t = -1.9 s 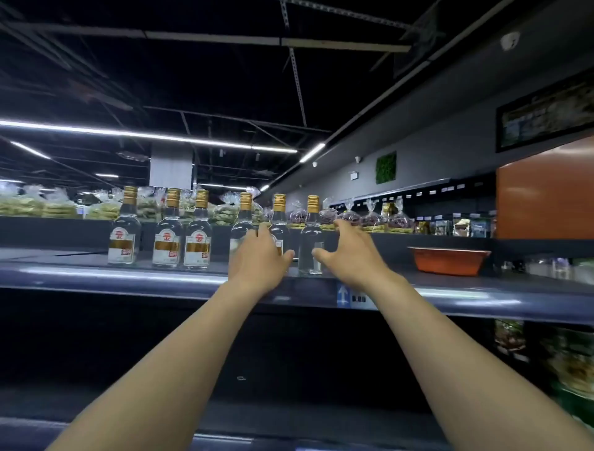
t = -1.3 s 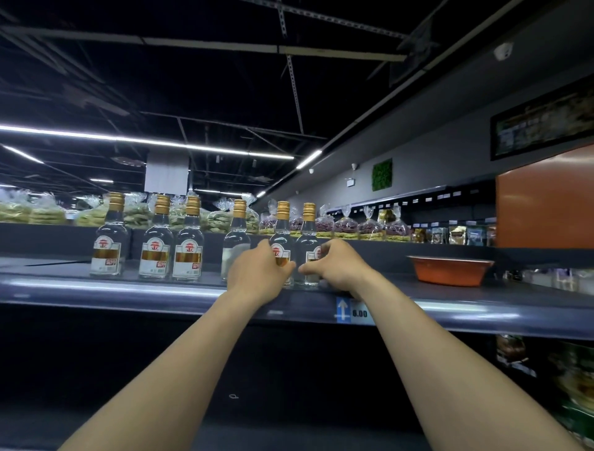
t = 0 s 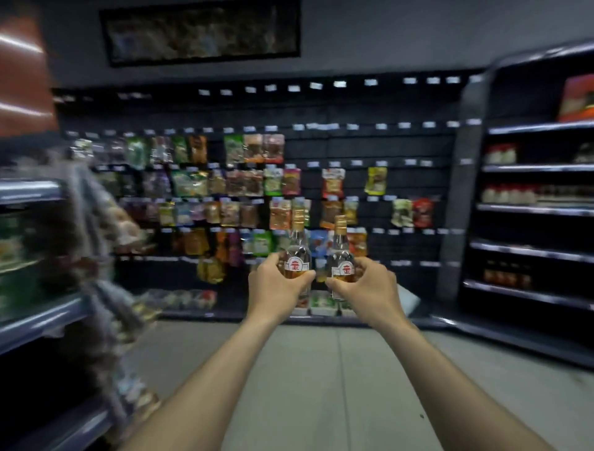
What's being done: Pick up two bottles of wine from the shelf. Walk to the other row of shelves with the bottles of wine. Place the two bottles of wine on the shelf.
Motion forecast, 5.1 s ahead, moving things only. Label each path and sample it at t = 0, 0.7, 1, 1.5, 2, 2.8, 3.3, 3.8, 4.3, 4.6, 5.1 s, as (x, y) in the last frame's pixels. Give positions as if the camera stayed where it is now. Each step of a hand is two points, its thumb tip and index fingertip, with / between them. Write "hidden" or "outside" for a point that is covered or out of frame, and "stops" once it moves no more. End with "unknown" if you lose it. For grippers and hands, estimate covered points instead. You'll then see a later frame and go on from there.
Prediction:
small clear gold-capped liquor bottle: (297, 258) (472, 258) (513, 251) (571, 226) (593, 210) (591, 196) (585, 201) (591, 199) (583, 201) (583, 201) (590, 197)
small clear gold-capped liquor bottle: (341, 260) (507, 263) (548, 256) outside outside outside outside outside outside (593, 201) outside
left hand: (317, 272)/(298, 265) (484, 266)/(471, 259) (524, 257)/(510, 251) (584, 230)/(568, 226) outside/(593, 210) outside/(593, 197) outside/(581, 201) outside/(590, 182) (588, 197)/(587, 187) (586, 198)/(587, 186) (580, 213)/(575, 207)
right hand: (323, 281)/(337, 275) (496, 274)/(506, 269) (535, 263)/(547, 261) (590, 235)/outside outside outside (592, 206)/outside outside (591, 208)/outside (591, 208)/outside (585, 214)/(586, 212)

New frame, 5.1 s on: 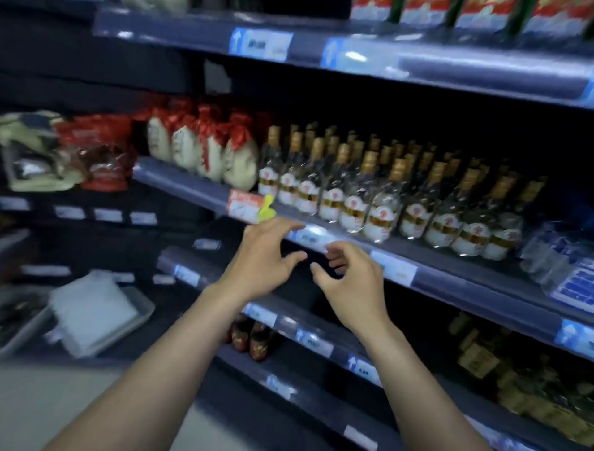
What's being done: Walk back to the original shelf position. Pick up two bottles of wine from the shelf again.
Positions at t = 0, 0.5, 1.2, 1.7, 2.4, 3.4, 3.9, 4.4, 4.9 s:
left hand: (303, 255)/(300, 227) outside unknown
right hand: (314, 266)/(325, 253) outside unknown

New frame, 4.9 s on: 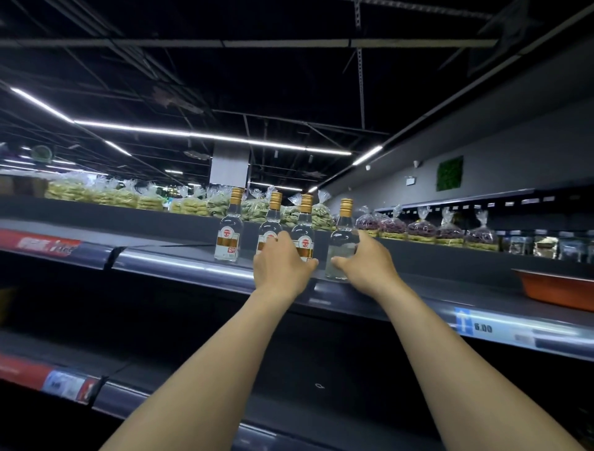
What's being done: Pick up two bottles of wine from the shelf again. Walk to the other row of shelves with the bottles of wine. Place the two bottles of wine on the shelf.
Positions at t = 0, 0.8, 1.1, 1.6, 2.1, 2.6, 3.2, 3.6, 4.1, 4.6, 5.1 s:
small clear gold-capped liquor bottle: (303, 235) (333, 213) (425, 280) hidden hidden hidden hidden hidden hidden hidden hidden
small clear gold-capped liquor bottle: (343, 242) (382, 221) (489, 298) hidden hidden hidden hidden hidden hidden hidden hidden
left hand: (316, 257)/(289, 242) (349, 236)/(333, 230) (452, 316)/(423, 287) unknown
right hand: (332, 257)/(356, 230) (356, 243)/(378, 234) (447, 320)/(465, 308) unknown

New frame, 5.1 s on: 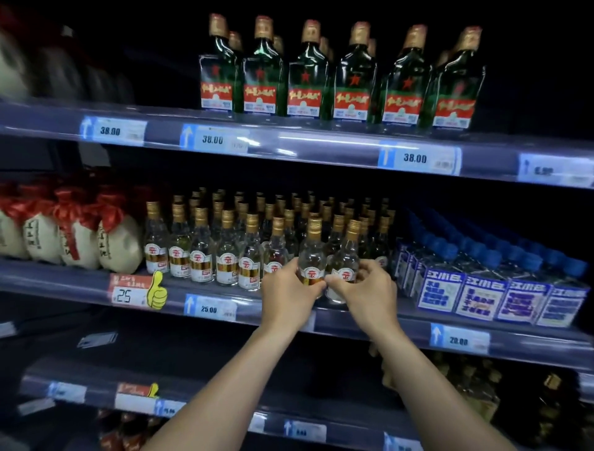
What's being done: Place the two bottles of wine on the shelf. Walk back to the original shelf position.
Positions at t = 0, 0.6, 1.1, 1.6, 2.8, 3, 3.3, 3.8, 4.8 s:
small clear gold-capped liquor bottle: (344, 265) (340, 268) (330, 268) (325, 266) hidden hidden hidden hidden hidden
left hand: (330, 282)/(318, 270) (318, 276)/(298, 240) (315, 276)/(309, 211) (307, 272)/(301, 210) unknown
right hand: (325, 278)/(347, 263) (325, 291)/(343, 267) (318, 290)/(334, 264) (319, 286)/(344, 257) unknown

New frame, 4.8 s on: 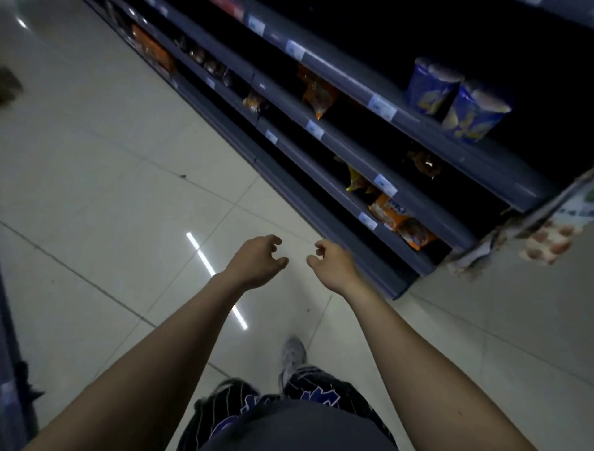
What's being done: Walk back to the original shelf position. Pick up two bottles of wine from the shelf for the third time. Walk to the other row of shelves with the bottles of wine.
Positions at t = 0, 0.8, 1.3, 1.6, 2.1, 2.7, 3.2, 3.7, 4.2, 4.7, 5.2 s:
small clear gold-capped liquor bottle: hidden hidden outside outside outside outside outside outside (465, 286) outside hidden
small clear gold-capped liquor bottle: hidden hidden outside outside outside outside outside outside (426, 383) outside hidden
left hand: (287, 259)/(279, 241) (281, 59)/(285, 53) outside outside outside outside outside outside (407, 310)/(432, 284) outside unknown
right hand: (307, 258)/(315, 246) (303, 76)/(320, 78) outside outside outside outside outside outside (398, 337)/(415, 373) outside unknown

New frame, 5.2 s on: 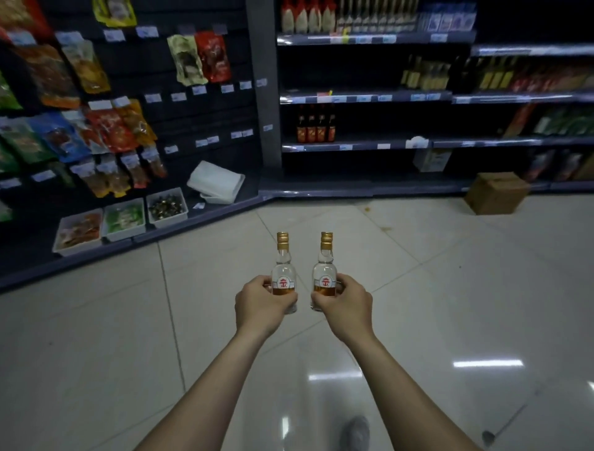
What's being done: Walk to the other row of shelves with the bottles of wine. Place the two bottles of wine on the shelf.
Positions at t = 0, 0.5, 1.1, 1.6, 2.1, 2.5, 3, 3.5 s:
small clear gold-capped liquor bottle: (283, 275) (373, 161) (404, 98) (426, 54) (419, 18) (414, 13) (412, 17) (412, 18)
small clear gold-capped liquor bottle: (325, 274) (398, 162) (421, 98) (438, 54) (427, 22) (423, 14) (421, 16) (420, 18)
left hand: (299, 294)/(284, 289) (383, 176)/(373, 170) (410, 107)/(403, 104) (431, 62)/(426, 59) (422, 28)/(420, 24) (419, 18)/(414, 18) (416, 22)/(410, 19) (415, 24)/(407, 17)
right hand: (311, 298)/(320, 285) (389, 179)/(397, 170) (414, 111)/(421, 102) (432, 66)/(437, 60) (420, 33)/(427, 26) (418, 23)/(424, 16) (415, 25)/(421, 19) (414, 26)/(419, 21)

